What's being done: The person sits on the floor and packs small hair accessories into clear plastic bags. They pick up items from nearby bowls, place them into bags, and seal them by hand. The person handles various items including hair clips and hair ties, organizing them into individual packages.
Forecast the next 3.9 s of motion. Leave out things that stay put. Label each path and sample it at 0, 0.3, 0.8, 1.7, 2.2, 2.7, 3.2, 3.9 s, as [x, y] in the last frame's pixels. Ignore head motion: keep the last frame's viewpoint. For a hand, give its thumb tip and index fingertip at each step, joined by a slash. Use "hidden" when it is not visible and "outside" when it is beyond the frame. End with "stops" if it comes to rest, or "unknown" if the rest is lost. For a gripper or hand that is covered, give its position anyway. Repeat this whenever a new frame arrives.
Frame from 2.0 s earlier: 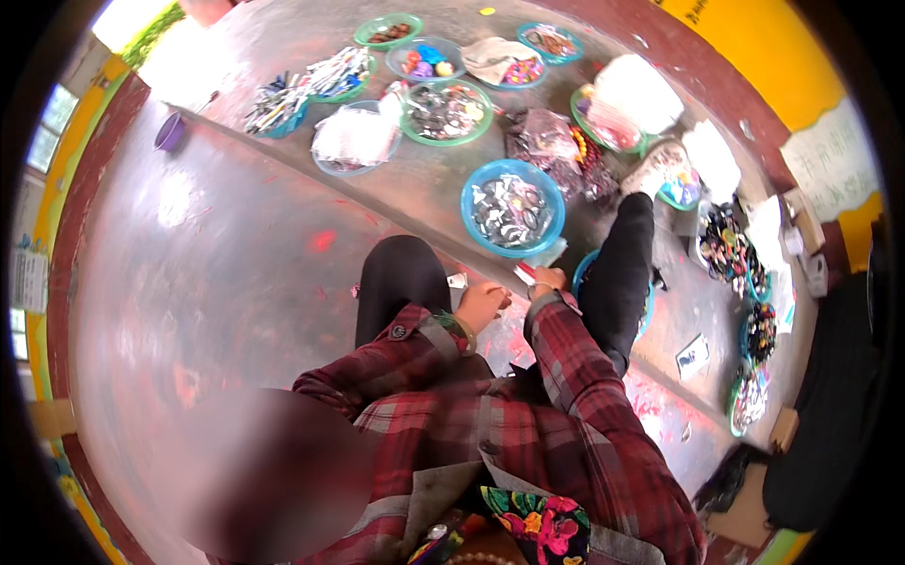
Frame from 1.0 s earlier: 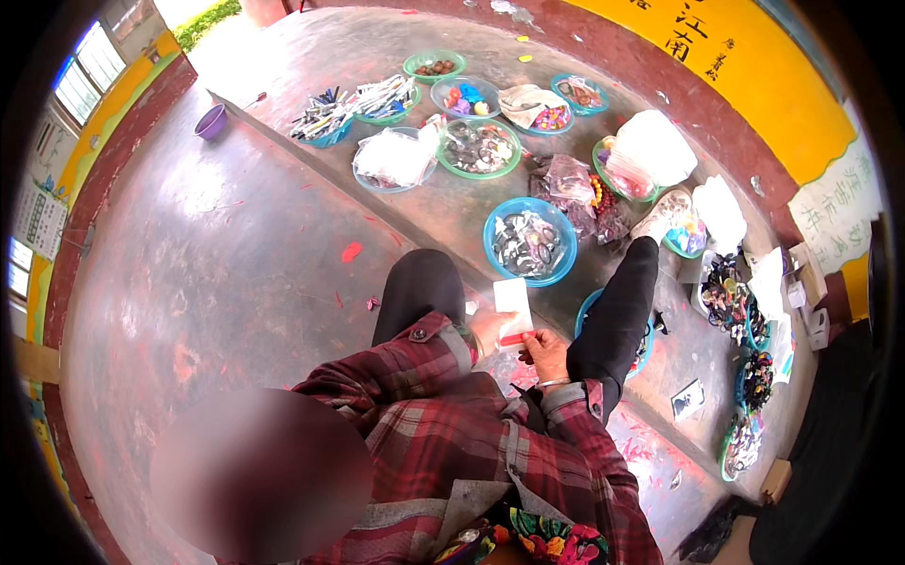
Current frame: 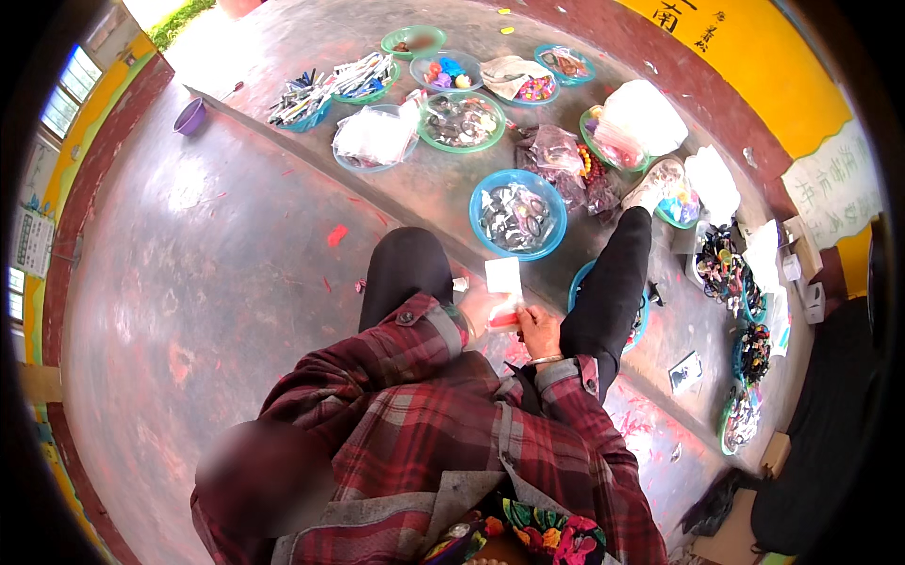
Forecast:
left hand: [507, 294]/[511, 287] [509, 296]/[513, 289] [507, 293]/[511, 287] [507, 292]/[512, 288] [503, 282]/[513, 286] [494, 274]/[504, 281] [509, 289]/[513, 285] [497, 278]/[508, 280]

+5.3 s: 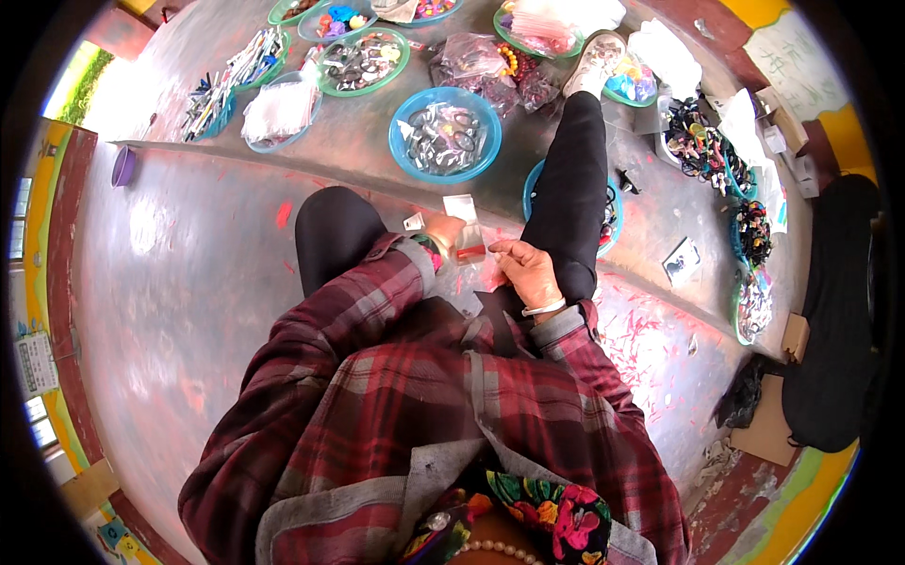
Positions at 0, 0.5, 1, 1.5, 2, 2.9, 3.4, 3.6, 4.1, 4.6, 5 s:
stack of clear plastic bags with red strips: [461, 215] [500, 170] [492, 177] stops
small clear plastic bag: [471, 244] [497, 244] [472, 225] [476, 241] [479, 244] [482, 228] [479, 232] [479, 232] [481, 232] [481, 233] [475, 238]
left hand: [464, 224]/[468, 222] [475, 179]/[477, 175] [467, 255]/[483, 238] [464, 232]/[471, 239] [468, 241]/[474, 243] [472, 247]/[474, 255] [475, 246]/[473, 255] [475, 247]/[470, 254] [476, 246]/[477, 254] [475, 246]/[481, 249] [470, 241]/[478, 246]
right hand: [498, 256]/[490, 251] [514, 234]/[502, 230] [496, 235]/[485, 250] [487, 254]/[481, 253] [491, 254]/[488, 252] [486, 252]/[488, 250] [483, 256]/[484, 251] [483, 256]/[484, 250] [486, 252]/[486, 248] [482, 258]/[484, 250] [490, 246]/[487, 249]

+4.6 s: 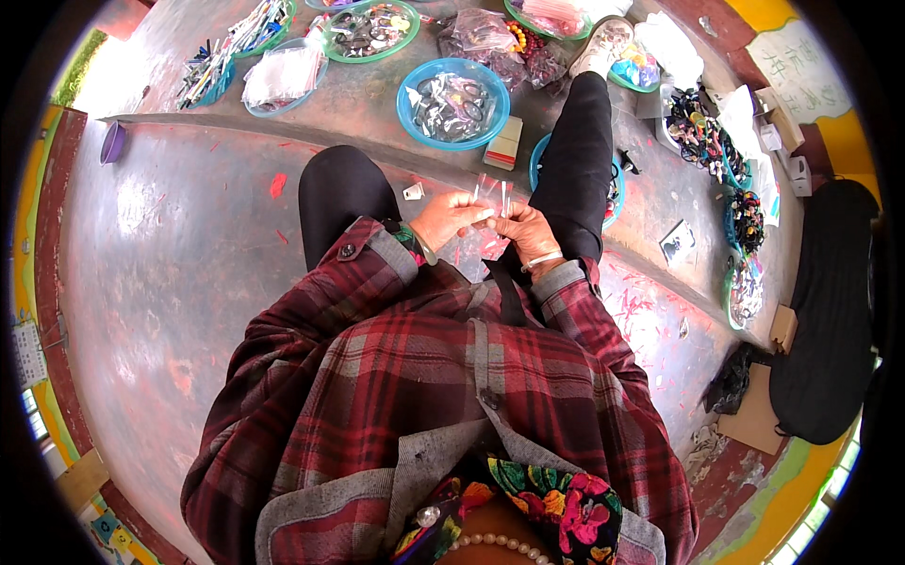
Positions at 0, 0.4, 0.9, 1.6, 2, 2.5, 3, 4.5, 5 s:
left hand: [485, 209]/[489, 214] [480, 205]/[487, 210] [475, 197]/[481, 198] [486, 209]/[493, 210] [475, 202]/[480, 205] [479, 220]/[477, 217] [472, 198]/[476, 198] [476, 193]/[495, 189] [471, 190]/[486, 184]
right hand: [492, 222]/[493, 215] [500, 210]/[495, 214] [492, 217]/[496, 221] [484, 220]/[492, 218] [490, 220]/[494, 207] [493, 223]/[493, 211] [514, 201]/[509, 202] [516, 208]/[487, 202] [511, 212]/[486, 203]

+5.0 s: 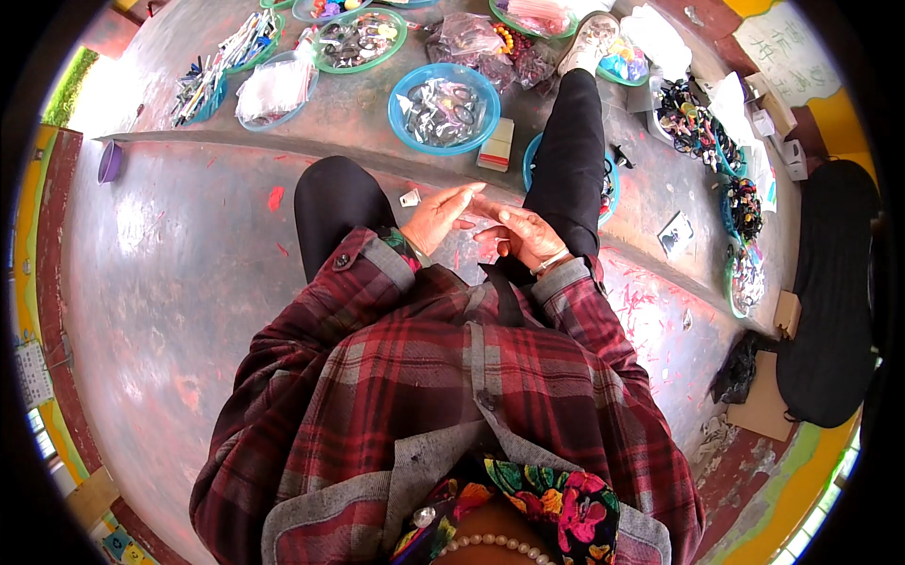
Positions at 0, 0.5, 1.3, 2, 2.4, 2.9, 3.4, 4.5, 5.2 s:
dark hair tie with ornament: hidden hidden hidden hidden [602, 197] [615, 205] [614, 194] [480, 219] [478, 228]
left hand: [465, 193]/[480, 187] [475, 232]/[484, 211] [470, 203]/[480, 201] [459, 209]/[466, 205] [465, 211]/[473, 208] [470, 214]/[477, 210] [470, 213]/[477, 211] [477, 224]/[475, 219] [479, 226]/[484, 223]
right hand: [505, 213]/[481, 205] [489, 236]/[475, 224] [483, 225]/[480, 213] [576, 186]/[575, 177] [606, 200]/[611, 195] [624, 202]/[624, 203] [627, 186]/[624, 188] [493, 213]/[490, 207] [495, 229]/[487, 222]

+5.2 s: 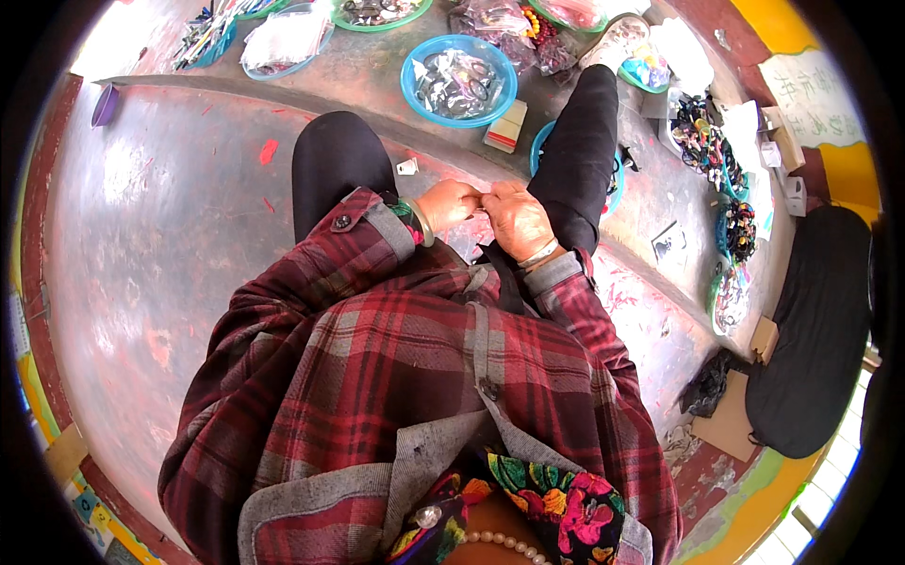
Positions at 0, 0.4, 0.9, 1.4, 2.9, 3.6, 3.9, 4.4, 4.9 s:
small clear plastic bag: [478, 208] [480, 204] [479, 205] [485, 202] [476, 207] [479, 206] [477, 198] [492, 187] [493, 188]
left hand: [479, 204]/[484, 202] [479, 198]/[487, 197] [480, 193]/[492, 194] [484, 189]/[495, 190] [481, 183]/[493, 188] [480, 181]/[496, 186] [476, 174]/[492, 177] [485, 192]/[491, 192] [488, 203]/[488, 205]
right hand: [497, 210]/[490, 202] [502, 201]/[499, 196] [498, 203]/[493, 193] [502, 200]/[504, 186] [497, 208]/[491, 186] [497, 201]/[498, 179] [496, 194]/[496, 186] [515, 181]/[509, 182] [518, 180]/[511, 183]

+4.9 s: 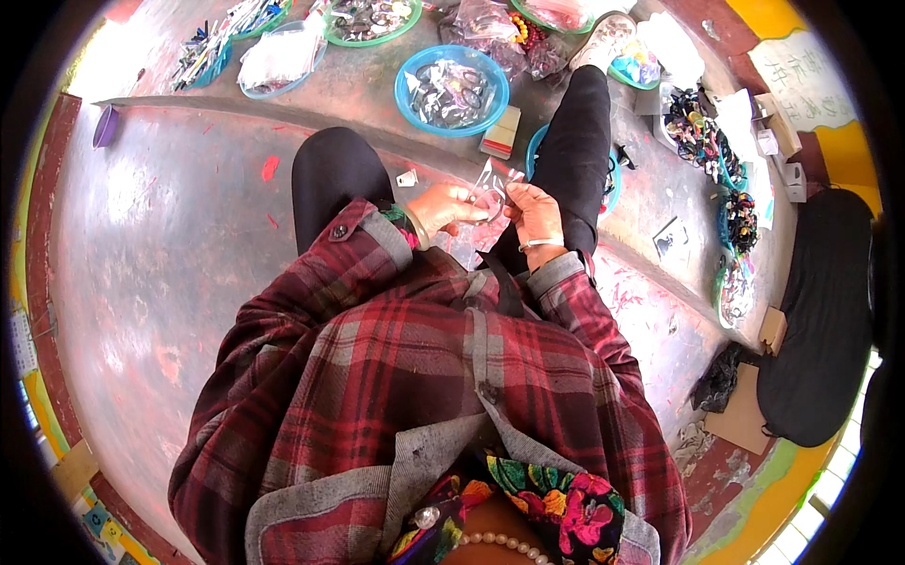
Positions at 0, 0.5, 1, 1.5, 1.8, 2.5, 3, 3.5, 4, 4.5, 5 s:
small clear plastic bag: [489, 194] [479, 206] [479, 203] [477, 202] [469, 213] [473, 217] [473, 218] [474, 217] [476, 211] [479, 211] [472, 203]
dark hair tie with ornament: [486, 205] [476, 211] [476, 213] [471, 213] [467, 217] hidden hidden hidden hidden hidden [472, 206]
thin red adhesive backing strip: hidden hidden hidden hidden hidden hidden hidden hidden [478, 204] [482, 203] [540, 193]
left hand: [485, 209]/[486, 211] [471, 182]/[481, 183] [469, 178]/[484, 180] [466, 178]/[477, 181] [474, 191]/[487, 189] [473, 211]/[478, 207] [474, 214]/[480, 209] [474, 215]/[482, 210] [475, 209]/[480, 204] [478, 209]/[483, 204] [467, 183]/[482, 186]
right hand: [513, 185]/[507, 188] [499, 189]/[491, 194] [504, 187]/[501, 192] [508, 186]/[504, 189] [487, 194]/[486, 185] [485, 206]/[485, 203] [484, 208]/[486, 204] [486, 208]/[487, 206] [485, 205]/[485, 198] [491, 203]/[492, 199] [565, 189]/[564, 190]

